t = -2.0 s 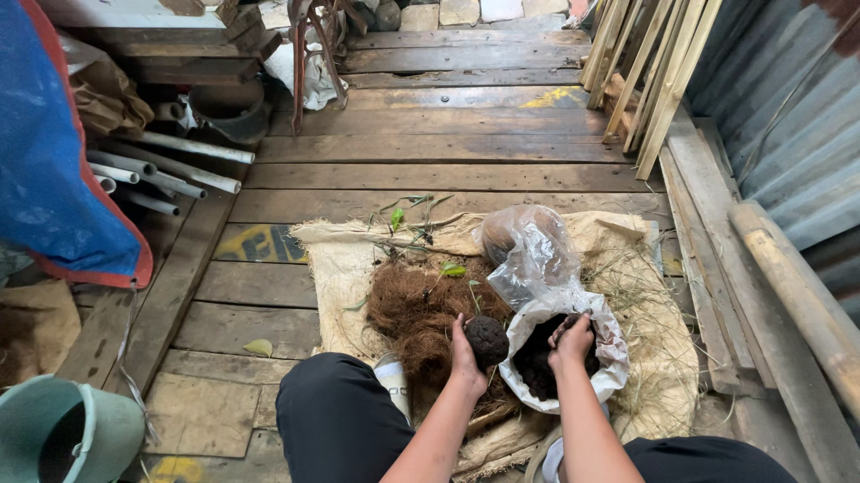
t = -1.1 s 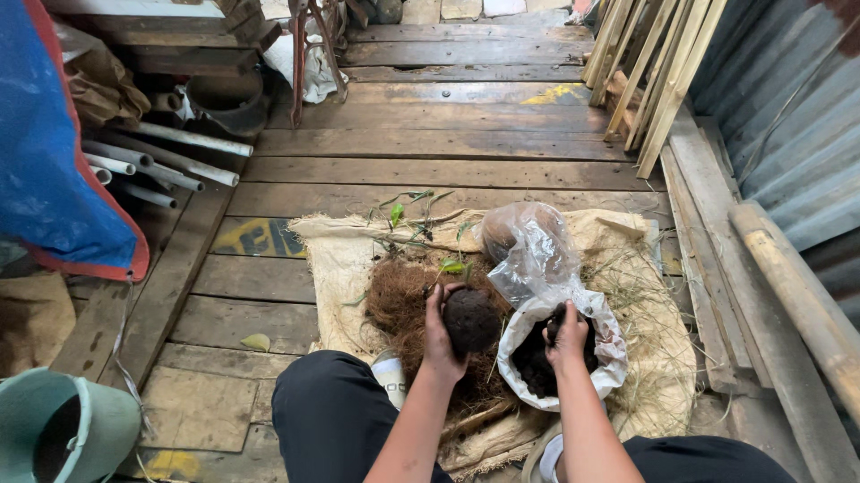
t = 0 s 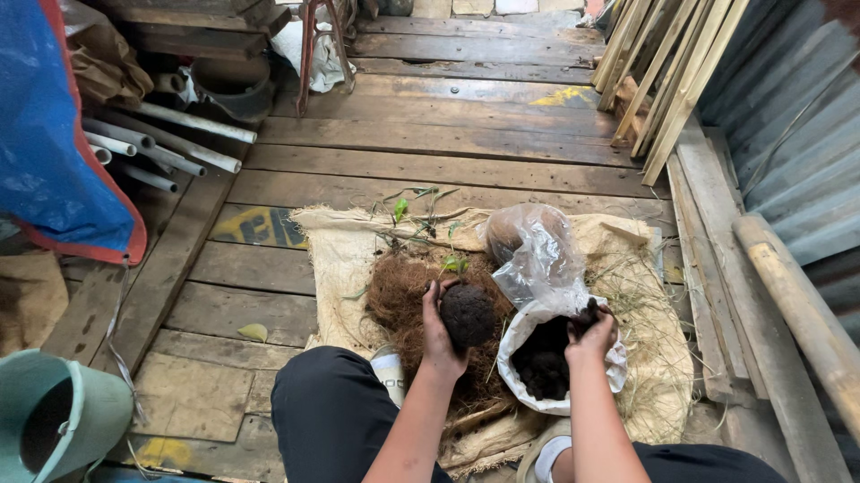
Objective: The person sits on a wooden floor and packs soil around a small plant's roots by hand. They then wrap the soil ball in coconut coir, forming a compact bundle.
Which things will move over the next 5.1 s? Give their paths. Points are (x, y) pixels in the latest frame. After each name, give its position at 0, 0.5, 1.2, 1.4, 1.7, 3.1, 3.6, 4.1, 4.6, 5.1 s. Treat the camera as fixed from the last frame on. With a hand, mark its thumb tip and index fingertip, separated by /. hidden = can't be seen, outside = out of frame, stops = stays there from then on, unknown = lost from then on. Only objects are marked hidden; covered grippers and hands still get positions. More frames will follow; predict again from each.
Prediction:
dark soil ball with small green plant: (468, 313) (472, 319) (479, 314) (496, 324) (504, 313) (486, 312) (472, 310) (467, 311) (494, 325) (531, 318)
handful of dark soil: (585, 318) (604, 325) (562, 284) (548, 294) (558, 295) (518, 300) hidden hidden hidden hidden
left hand: (432, 285)/(458, 284) (439, 285)/(463, 286) (459, 310)/(465, 288) (472, 322)/(478, 304) (477, 301)/(494, 293) (439, 291)/(468, 288) (441, 291)/(463, 300) (429, 279)/(461, 289) (453, 285)/(489, 282) (510, 308)/(514, 295)
right hand: (605, 311)/(601, 307) (636, 319)/(621, 311) (615, 270)/(568, 255) (600, 278)/(556, 261) (608, 285)/(566, 268) (560, 292)/(507, 276) (511, 302)/(477, 283) (492, 298)/(489, 264) (520, 298)/(500, 289) (570, 305)/(538, 292)

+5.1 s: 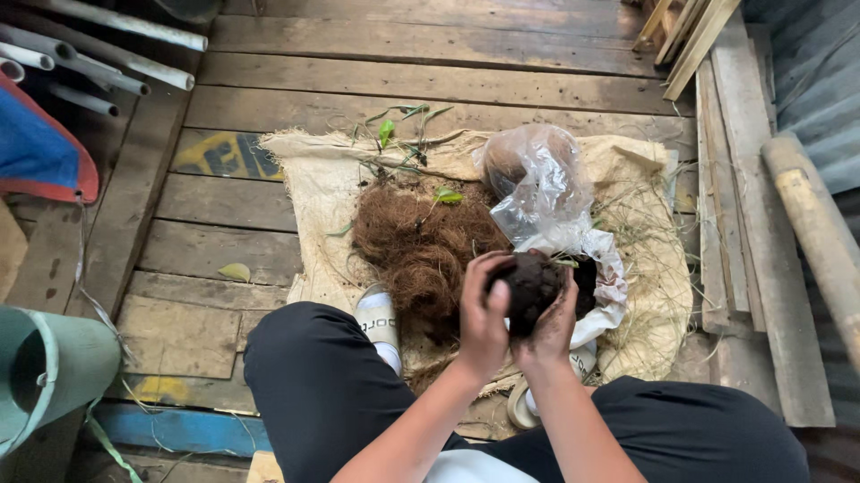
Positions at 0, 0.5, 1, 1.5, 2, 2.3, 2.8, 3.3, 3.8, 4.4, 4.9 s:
dark soil ball with small green plant: (527, 287) (516, 285) (506, 289) (501, 286) (483, 296) (496, 303) (499, 304) (500, 305) (498, 303) (494, 301) (485, 294)
left hand: (504, 285)/(508, 262) (525, 301)/(499, 250) (497, 287)/(493, 253) (515, 296)/(493, 254) (434, 278)/(474, 257) (478, 281)/(486, 273) (502, 294)/(494, 275) (501, 294)/(494, 279) (497, 292)/(489, 277) (481, 289)/(483, 267) (460, 270)/(472, 266)
right hand: (571, 269)/(535, 252) (589, 305)/(544, 255) (535, 296)/(532, 269) (538, 291)/(525, 257) (526, 314)/(511, 256) (526, 295)/(541, 253) (529, 299)/(541, 263) (524, 299)/(535, 265) (519, 295)/(535, 262) (561, 280)/(552, 239) (510, 273)/(509, 254)

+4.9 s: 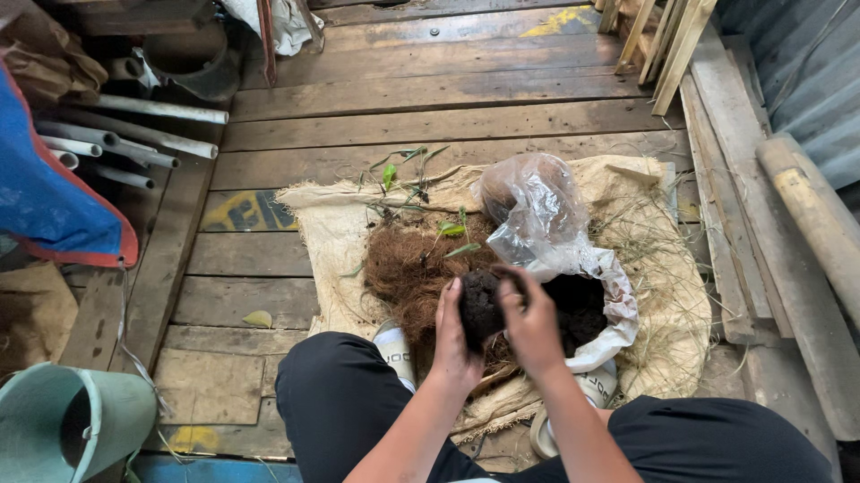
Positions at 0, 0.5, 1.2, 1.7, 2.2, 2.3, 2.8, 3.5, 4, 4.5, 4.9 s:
dark soil ball with small green plant: (481, 306) (482, 298) (485, 302) (484, 299) (497, 302) (496, 297) (499, 289) (480, 294) (474, 293) (477, 296) (482, 298)
left hand: (454, 285)/(467, 281) (447, 283)/(466, 271) (442, 288)/(473, 276) (419, 287)/(458, 253) (405, 288)/(464, 246) (407, 290)/(459, 247) (460, 305)/(452, 250) (479, 307)/(461, 271) (452, 299)/(455, 269) (452, 302)/(459, 272) (460, 305)/(467, 275)
right hand: (502, 284)/(502, 267) (509, 301)/(495, 266) (500, 315)/(495, 274) (495, 317)/(502, 262) (503, 328)/(509, 269) (514, 310)/(512, 266) (510, 304)/(515, 266) (527, 303)/(508, 273) (508, 302)/(514, 264) (504, 303)/(490, 259) (513, 304)/(495, 270)

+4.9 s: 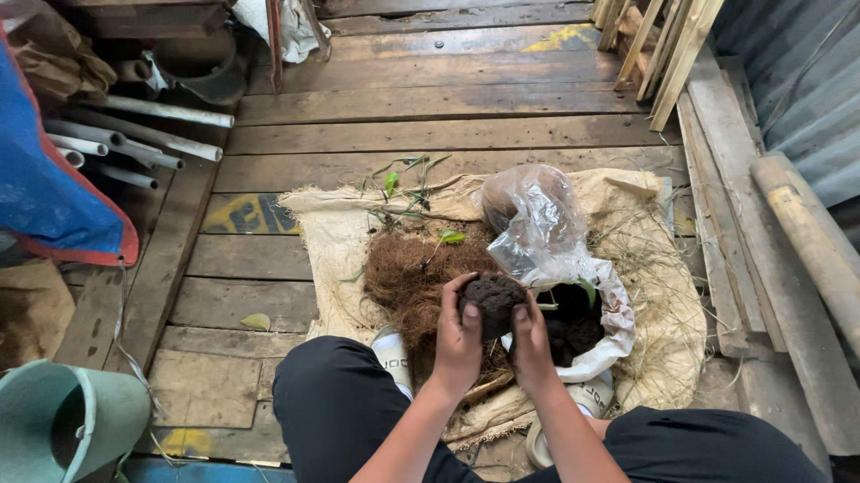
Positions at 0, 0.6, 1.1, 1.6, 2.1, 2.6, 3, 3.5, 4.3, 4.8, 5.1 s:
dark soil ball with small green plant: (490, 303) (497, 307) (491, 311) (503, 311) (506, 306) (508, 316) (501, 315) (499, 313) (502, 321) (515, 311) (519, 317)
left hand: (471, 309)/(476, 281) (519, 329)/(479, 282) (503, 328)/(479, 288) (521, 330)/(481, 283) (491, 318)/(482, 276) (475, 313)/(487, 271) (459, 306)/(494, 291) (479, 308)/(496, 290) (483, 307)/(495, 296) (500, 316)/(493, 284) (518, 329)/(500, 295)
right hand: (522, 310)/(503, 277) (538, 309)/(505, 273) (537, 305)/(501, 277) (548, 309)/(515, 277) (502, 318)/(516, 280) (491, 332)/(513, 292) (479, 331)/(519, 286) (490, 325)/(510, 286) (511, 321)/(508, 294) (554, 300)/(526, 284) (566, 300)/(532, 288)

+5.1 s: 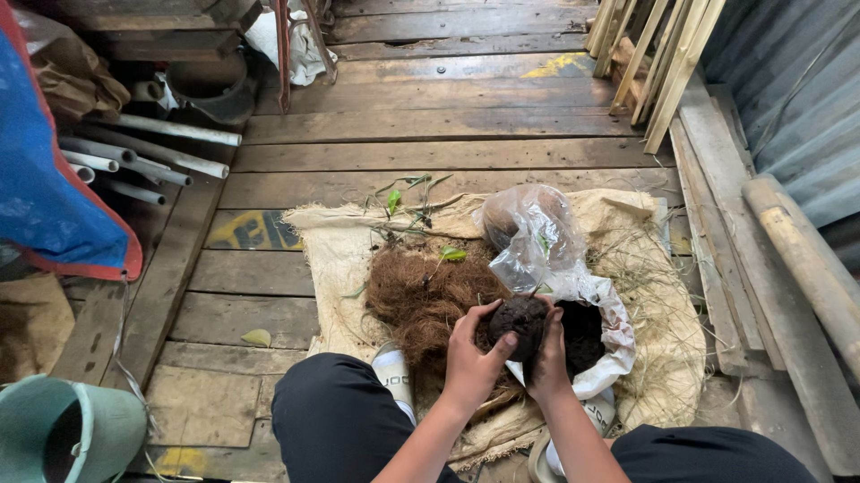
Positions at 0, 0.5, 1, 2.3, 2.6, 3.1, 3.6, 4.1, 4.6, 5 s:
dark soil ball with small green plant: (517, 327) (506, 329) (491, 335) (498, 348) (489, 339) (484, 323) (482, 331) (497, 319) (479, 333) (472, 336)
left hand: (517, 338)/(499, 305) (474, 324)/(493, 304) (465, 329)/(493, 303) (509, 345)/(499, 319) (482, 324)/(488, 312) (456, 310)/(477, 301) (456, 314)/(479, 303) (476, 304)/(481, 292) (441, 305)/(467, 304) (428, 313)/(460, 309)
right hand: (563, 310)/(530, 299) (556, 322)/(512, 303) (524, 334)/(515, 293) (520, 336)/(497, 304) (519, 340)/(500, 295) (490, 334)/(491, 297) (508, 324)/(489, 296) (535, 299)/(515, 296) (527, 310)/(513, 290) (512, 323)/(515, 292)

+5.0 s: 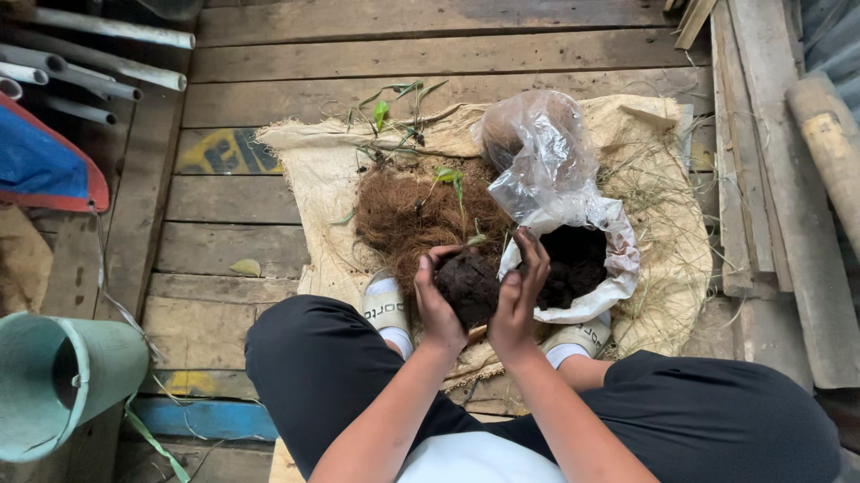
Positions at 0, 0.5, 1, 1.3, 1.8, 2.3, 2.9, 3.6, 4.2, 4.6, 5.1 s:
dark soil ball with small green plant: (469, 283) (473, 280) (481, 280) (480, 281) (463, 274) (508, 259) (499, 263) (508, 261) stops
left hand: (421, 259)/(456, 254) (427, 260)/(467, 250) (443, 262)/(469, 256) (446, 264)/(465, 254) (417, 245)/(456, 243) (471, 268)/(480, 227) (506, 277)/(472, 229) (524, 293)/(505, 243) (522, 298)/(501, 239) (517, 290)/(491, 234) (496, 297)/(491, 245)
right hand: (514, 271)/(519, 235) (521, 264)/(525, 239) (518, 256)/(512, 242) (520, 259)/(516, 243) (482, 275)/(484, 247) (531, 262)/(526, 226) (542, 263)/(514, 228) (545, 239)/(515, 233) (560, 236)/(514, 232) (555, 243)/(507, 233) (553, 247)/(500, 231)

